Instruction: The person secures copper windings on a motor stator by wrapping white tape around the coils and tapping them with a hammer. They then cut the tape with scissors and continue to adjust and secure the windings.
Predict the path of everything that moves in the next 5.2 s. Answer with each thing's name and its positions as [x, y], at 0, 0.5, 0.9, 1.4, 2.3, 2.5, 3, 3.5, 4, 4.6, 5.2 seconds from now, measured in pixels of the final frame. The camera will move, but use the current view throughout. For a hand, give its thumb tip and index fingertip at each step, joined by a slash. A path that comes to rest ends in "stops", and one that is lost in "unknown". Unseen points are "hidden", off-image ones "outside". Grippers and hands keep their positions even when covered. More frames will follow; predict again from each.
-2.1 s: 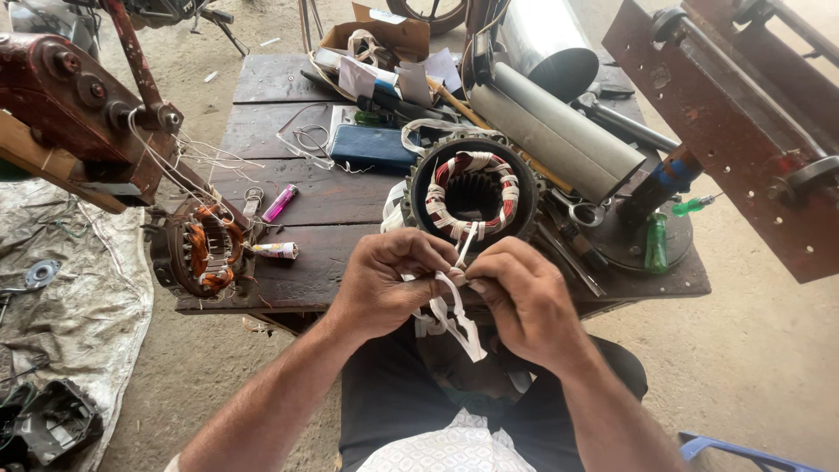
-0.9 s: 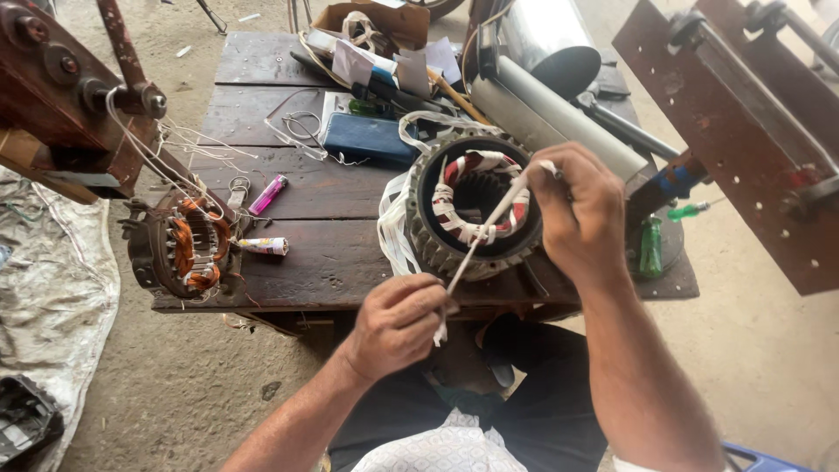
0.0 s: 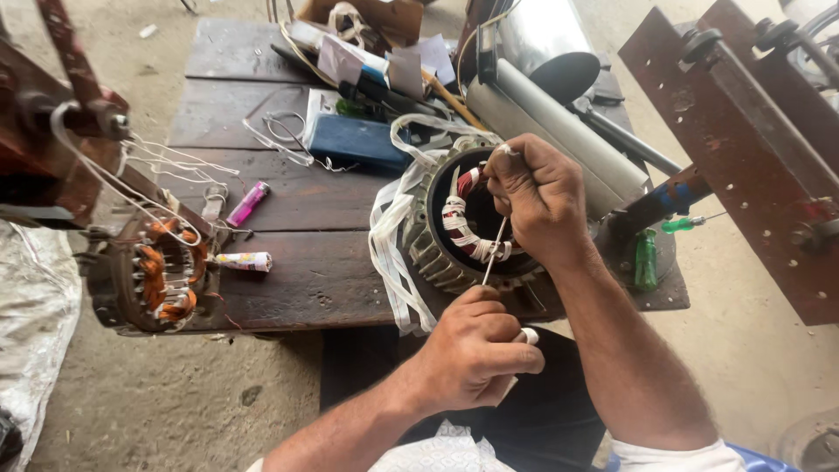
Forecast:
green finned motor stator with taped windings: [472, 216] [471, 229] [493, 236] stops
long white binding tape: [490, 265] [486, 282] [521, 331] [518, 348] [508, 322] [495, 311] [503, 296] [539, 305] [526, 302] [489, 361] [433, 315]
large steel scissors: [583, 233] [583, 233] [583, 233] [583, 233] [583, 233] [583, 233] [583, 233] [583, 233] [583, 233] [583, 233] [563, 223]
left hand: [528, 356]/[534, 370] [515, 376]/[521, 381] [522, 399]/[545, 340] [518, 351]/[532, 334] [480, 350]/[506, 334] [489, 313]/[501, 276] [444, 288]/[447, 289] [498, 342]/[476, 342] [487, 337]/[448, 328] [461, 340]/[462, 359] [449, 321]/[420, 295]
right hand: [500, 155]/[492, 177] [495, 162]/[489, 185] [566, 297]/[557, 292] [529, 354]/[526, 344] [520, 320]/[526, 306] [513, 304]/[515, 298] [600, 275]/[609, 269] [696, 352]/[648, 364] [657, 355]/[635, 359] [543, 389]/[538, 370] [571, 229]/[567, 210]

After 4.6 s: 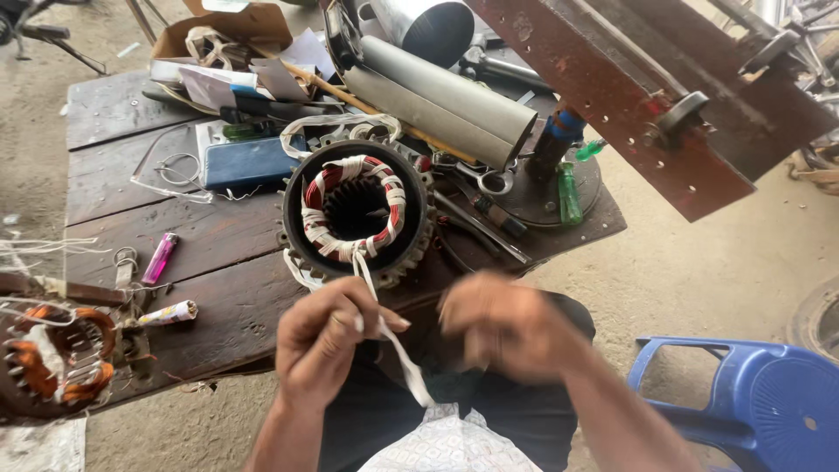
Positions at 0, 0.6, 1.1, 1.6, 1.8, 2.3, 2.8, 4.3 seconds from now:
long white binding tape: [387, 330] [356, 294] [363, 292] [351, 309] [361, 312] [368, 307] [334, 299] [315, 265]
large steel scissors: [478, 177] [490, 174] [558, 219] [445, 374] [436, 352] [416, 335] [492, 341] [544, 195]
left hand: [347, 317]/[364, 334] [372, 301]/[340, 283] [361, 285]/[360, 288] [342, 269]/[350, 274] [364, 279]/[353, 284] [366, 270]/[358, 260] [236, 269]/[233, 270] [326, 350]/[313, 350]
right hand: [475, 345]/[469, 327] [508, 179]/[499, 162] [576, 247]/[584, 238] [509, 421]/[467, 416] [498, 385]/[449, 398] [477, 377]/[435, 394] [508, 404]/[494, 393] [355, 340]/[354, 323]

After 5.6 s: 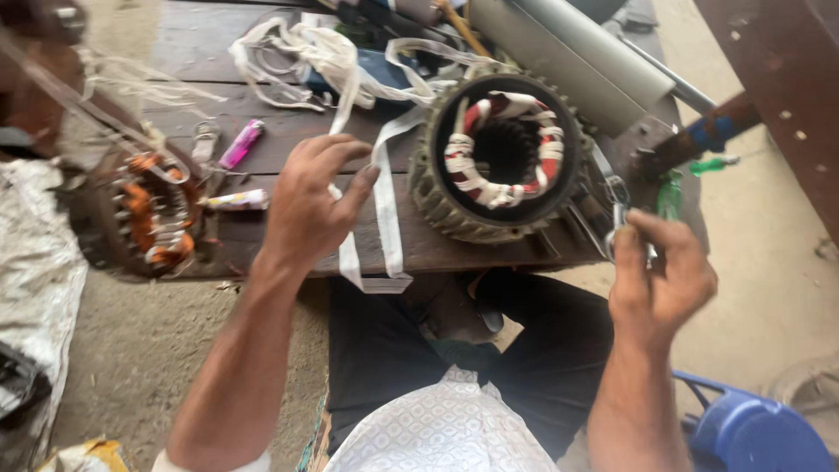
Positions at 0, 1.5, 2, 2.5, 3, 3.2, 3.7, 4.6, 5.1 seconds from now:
green finned motor stator with taped windings: [498, 155] [494, 162] [496, 169] [503, 168] [496, 167] [500, 165] [499, 165] [477, 155] [469, 149]
long white binding tape: [351, 118] [336, 86] stops
metal hammer with red tip: [583, 229] hidden hidden hidden hidden hidden [556, 195] [583, 51] [493, 43]
left hand: [373, 169]/[365, 149] [458, 155]/[450, 128] [450, 159]/[458, 140] [465, 163]/[472, 130] [461, 158]/[462, 130] [460, 154]/[460, 125] [469, 170]/[453, 126] [462, 158]/[436, 123] [463, 153]/[433, 148]
right hand: [622, 226]/[632, 220] [508, 134]/[491, 104] [499, 147]/[460, 114] [491, 142]/[456, 119] [490, 142]/[457, 121] [524, 110]/[525, 72] [555, 206]/[567, 195] [599, 82]/[592, 73] [502, 48]/[511, 44]

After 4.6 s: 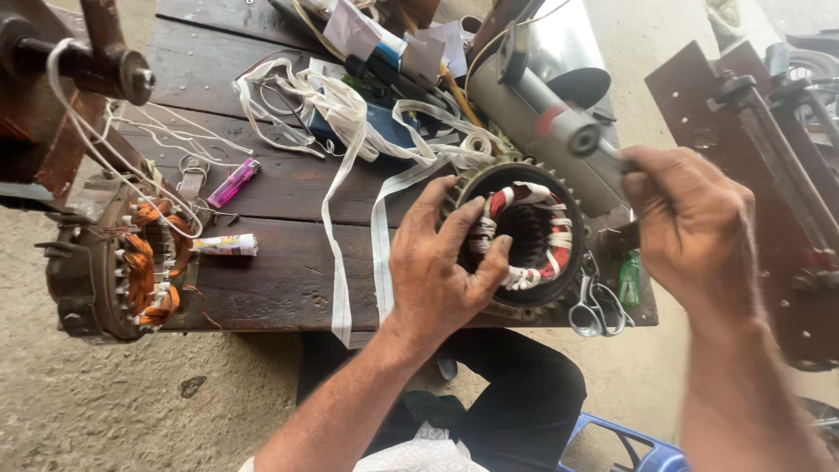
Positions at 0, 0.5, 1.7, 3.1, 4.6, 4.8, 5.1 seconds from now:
green finned motor stator with taped windings: [516, 239] [510, 231] [535, 243] [514, 287] [513, 269] [506, 252] [497, 231]
metal hammer with red tip: [616, 155] [550, 143] [600, 177] [636, 306] [571, 267] [558, 260] [660, 317]
left hand: [503, 241]/[479, 201] [508, 239]/[477, 227] [508, 246]/[495, 201] [521, 244]/[519, 194] [479, 268]/[458, 218] unknown
right hand: [629, 186]/[621, 175] [564, 154]/[564, 145] [613, 191]/[602, 177] [520, 308]/[574, 232] [576, 292]/[592, 280] [572, 285]/[586, 281] [632, 370]/[606, 360]

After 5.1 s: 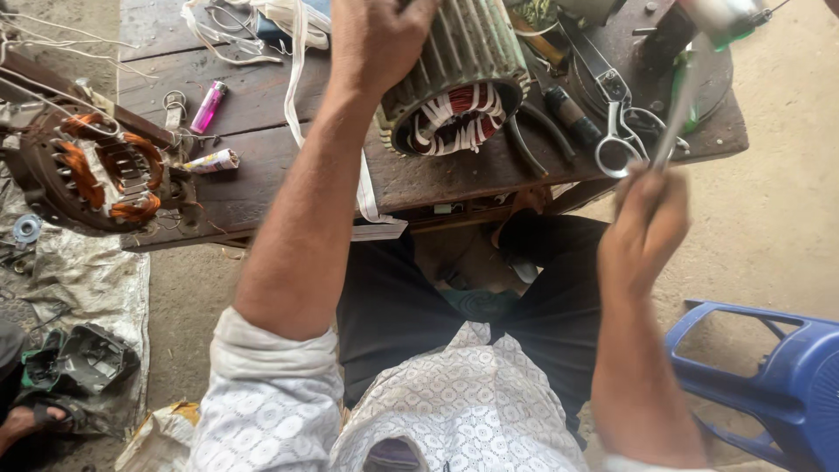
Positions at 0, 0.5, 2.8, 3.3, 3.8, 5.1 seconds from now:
green finned motor stator with taped windings: [448, 68] [404, 72] hidden hidden hidden [328, 113]
metal hammer with red tip: [682, 98] [516, 204] [549, 167] [462, 183] [587, 184] [417, 208]
left hand: outside [326, 25]/[319, 38] unknown
right hand: [643, 174]/[621, 180] [505, 254]/[485, 256] [531, 228]/[502, 238] [496, 232]/[484, 255] [545, 239]/[508, 238] [450, 256]/[442, 288]

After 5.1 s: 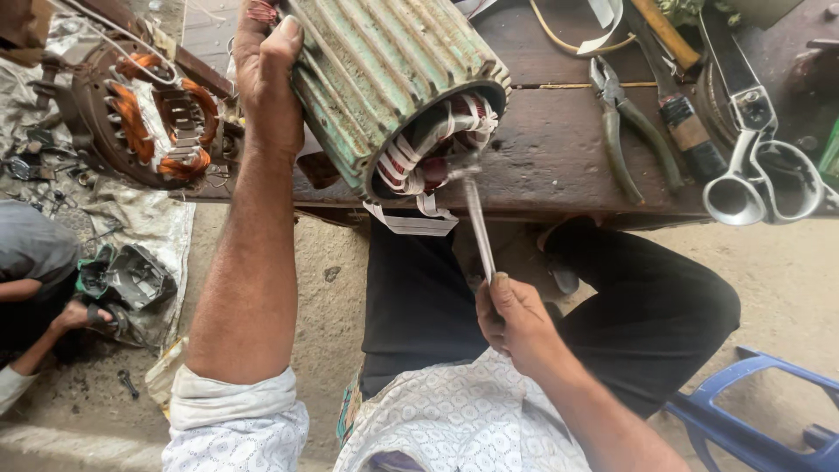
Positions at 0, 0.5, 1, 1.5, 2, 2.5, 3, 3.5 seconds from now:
green finned motor stator with taped windings: [391, 92] [392, 95] [390, 96] [384, 94] [385, 79] [392, 70] [466, 52] [541, 87]
metal hammer with red tip: [475, 216] [506, 212] [446, 213] [531, 223] [674, 243] [646, 123] [656, 118] [634, 191]
left hand: [282, 32]/outside [280, 40]/outside [276, 38]/outside [275, 42]/outside [284, 108]/[235, 60] [322, 113]/[299, 60] outside [524, 32]/[549, 31]
right hand: [504, 278]/[488, 311] [502, 287]/[475, 303] [482, 278]/[470, 304] [513, 297]/[486, 315] [617, 306]/[581, 298] [653, 203]/[670, 192] [660, 197]/[678, 169] [658, 257]/[662, 224]

